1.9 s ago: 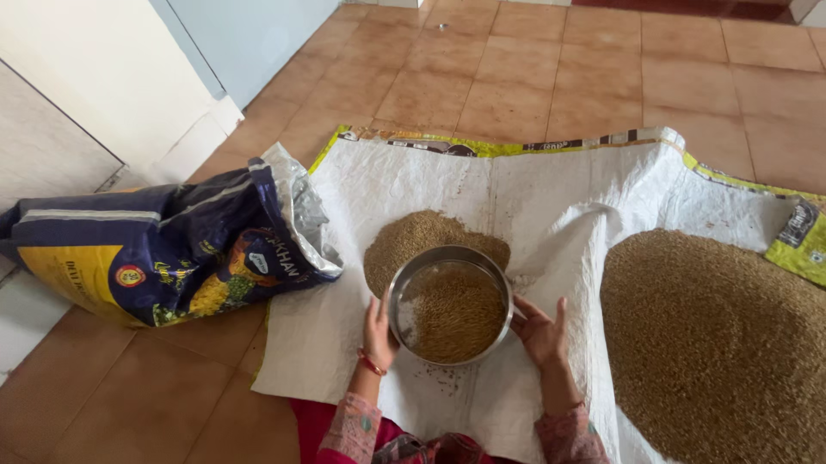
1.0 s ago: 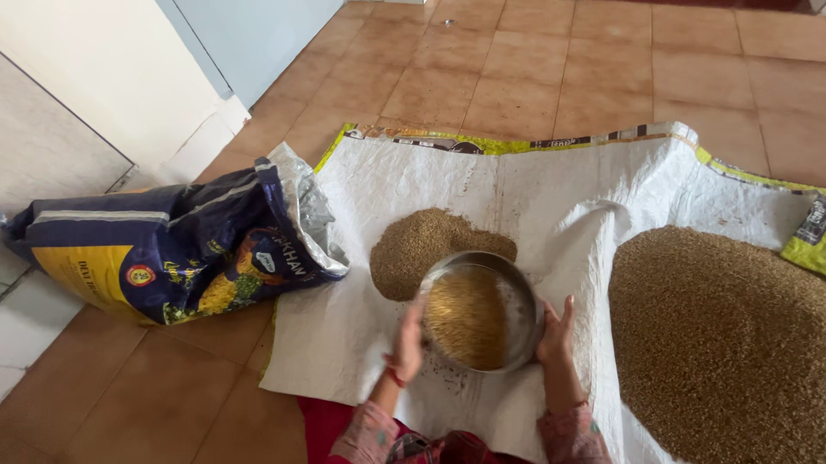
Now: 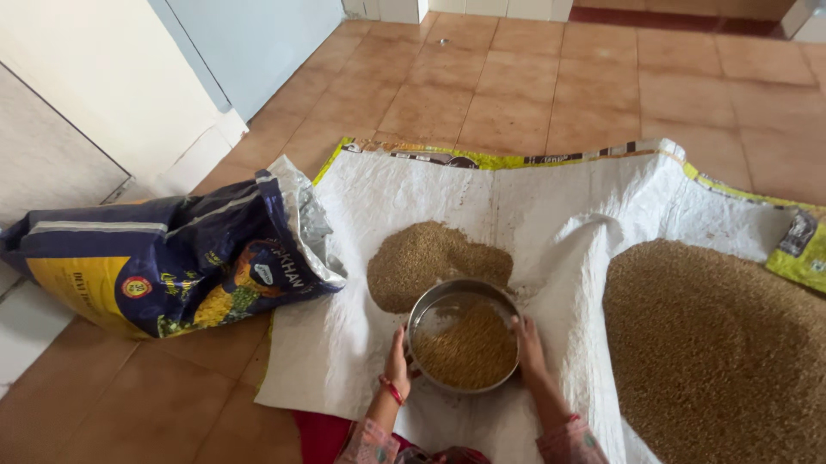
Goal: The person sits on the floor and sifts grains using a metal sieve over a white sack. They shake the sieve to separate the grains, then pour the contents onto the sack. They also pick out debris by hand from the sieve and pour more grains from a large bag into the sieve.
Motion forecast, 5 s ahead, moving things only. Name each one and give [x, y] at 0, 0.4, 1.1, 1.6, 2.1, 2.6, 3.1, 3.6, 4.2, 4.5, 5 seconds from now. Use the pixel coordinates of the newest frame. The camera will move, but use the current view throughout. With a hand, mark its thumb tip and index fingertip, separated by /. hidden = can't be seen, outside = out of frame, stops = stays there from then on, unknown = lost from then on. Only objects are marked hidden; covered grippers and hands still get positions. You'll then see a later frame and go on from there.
round metal sieve: [465, 335] [456, 330] [456, 338] [454, 340] [454, 337] [457, 335] [454, 336] [457, 343] [454, 312] [451, 332] [456, 331]
left hand: [395, 326]/[409, 323] [392, 331]/[401, 320] [395, 328]/[400, 327] [397, 331]/[405, 340] [397, 333]/[400, 326] [394, 329]/[399, 317] [395, 327]/[397, 315] [408, 326]/[401, 311] [414, 327]/[398, 313] [402, 320]/[398, 308] [391, 319]/[394, 311]
right hand: [515, 314]/[520, 308] [523, 324]/[512, 316] [515, 322]/[506, 322] [515, 324]/[507, 325] [515, 323]/[508, 323] [521, 323]/[511, 318] [518, 319]/[510, 314] [505, 315]/[503, 317] [489, 330]/[497, 326] [495, 334]/[488, 331] [523, 320]/[513, 308]

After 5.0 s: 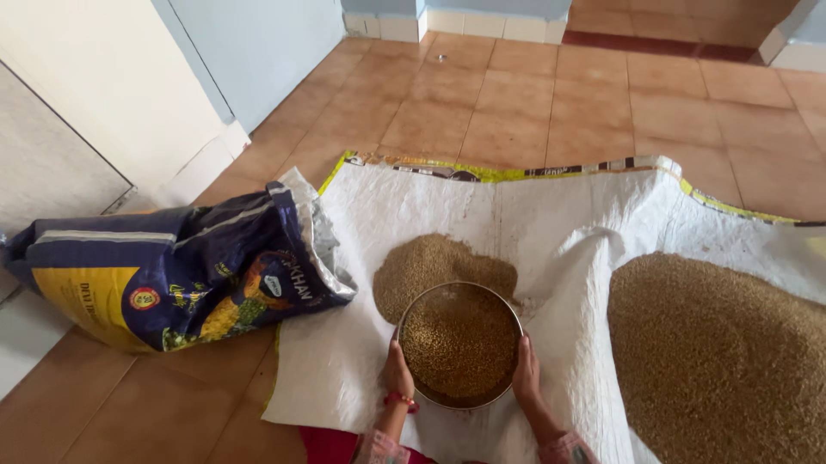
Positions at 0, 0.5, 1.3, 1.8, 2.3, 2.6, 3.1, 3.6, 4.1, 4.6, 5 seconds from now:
round metal sieve: [460, 344] [460, 342] [461, 347] [458, 350] [462, 345] [461, 349] [462, 348] [460, 346] [443, 329] [483, 326] [484, 325]
left hand: [396, 333]/[397, 326] [397, 335]/[401, 331] [403, 336]/[406, 339] [402, 341]/[405, 345] [404, 338]/[407, 341] [405, 339]/[407, 343] [405, 336]/[406, 337] [405, 336]/[401, 332] [374, 333]/[394, 320] [401, 333]/[417, 324] [391, 330]/[415, 323]
right hand: [526, 332]/[515, 321] [523, 332]/[509, 331] [518, 329]/[512, 330] [518, 337]/[509, 340] [522, 334]/[508, 338] [518, 334]/[510, 340] [518, 332]/[510, 338] [520, 330]/[512, 328] [544, 326]/[501, 322] [565, 325]/[535, 315] [562, 323]/[534, 313]

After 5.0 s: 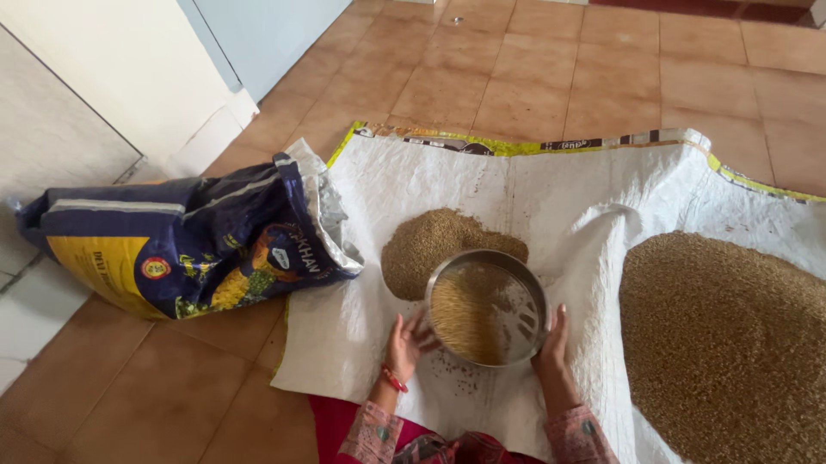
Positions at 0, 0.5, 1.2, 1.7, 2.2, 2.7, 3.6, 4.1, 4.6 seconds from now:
round metal sieve: [487, 308] [469, 309] [477, 312] [445, 313] [469, 345] [474, 360] [477, 367] stops
left hand: [393, 313]/[417, 306] [377, 317]/[404, 308] [392, 321]/[410, 309] [383, 317]/[392, 306] [404, 322]/[417, 303] [425, 330]/[427, 312] [433, 338]/[438, 315] stops
right hand: [566, 308]/[538, 297] [550, 313]/[526, 306] [554, 307]/[517, 312] [539, 314]/[505, 313] [521, 341]/[512, 313] [517, 343]/[510, 321] [478, 345]/[480, 339] [476, 342]/[477, 337] [473, 349]/[475, 342]

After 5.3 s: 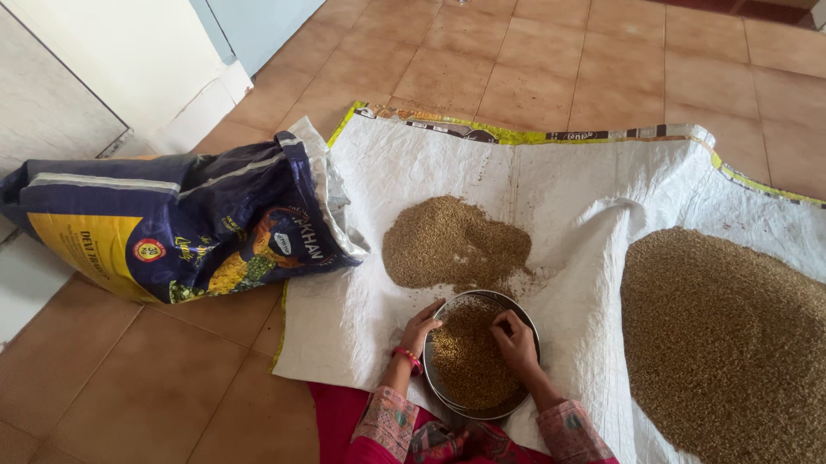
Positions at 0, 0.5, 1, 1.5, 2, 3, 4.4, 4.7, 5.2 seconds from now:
right hand: [495, 328]/[496, 326] [491, 326]/[489, 322] [499, 325]/[493, 320] [505, 323]/[502, 315] [496, 360]/[499, 349] [491, 381]/[479, 386] [512, 349]/[506, 323] [503, 344]/[503, 322] [476, 340]/[479, 328]

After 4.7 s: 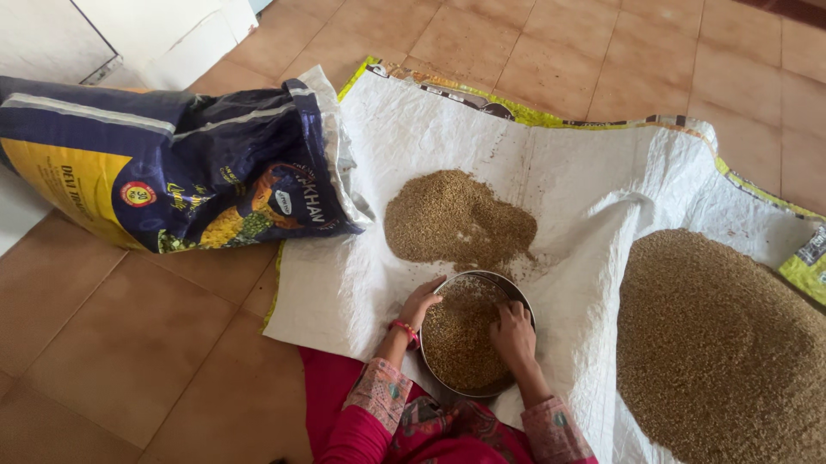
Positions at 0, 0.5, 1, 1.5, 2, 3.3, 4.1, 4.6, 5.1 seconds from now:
right hand: [498, 325]/[500, 303] [472, 318]/[476, 306] [463, 322]/[465, 316] [461, 319]/[462, 313] [446, 321]/[449, 313] [450, 319]/[453, 312] [517, 288]/[500, 291] [487, 322]/[488, 308] [471, 347]/[457, 325]

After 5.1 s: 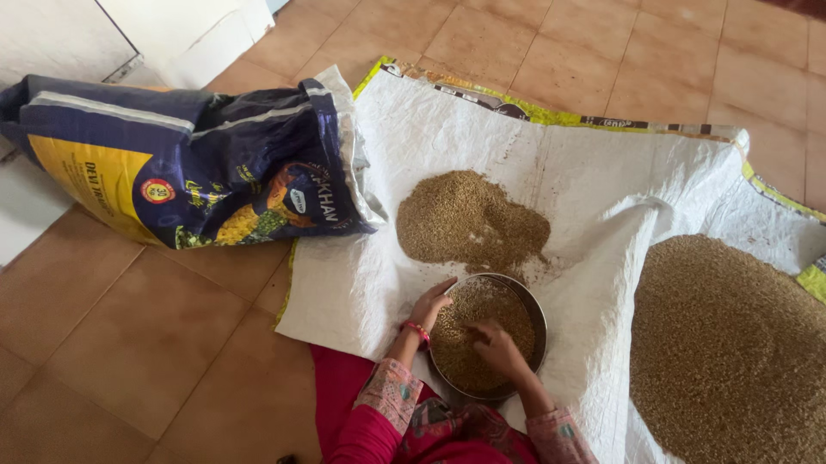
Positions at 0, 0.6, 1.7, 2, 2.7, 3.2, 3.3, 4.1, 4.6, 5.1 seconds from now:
right hand: [481, 348]/[467, 326] [494, 330]/[497, 306] [506, 384]/[499, 384] [514, 349]/[501, 333] [510, 339]/[517, 324] [477, 388]/[464, 383] [464, 379]/[442, 363] [518, 359]/[501, 353] [490, 329]/[479, 312] [449, 314]/[450, 308]

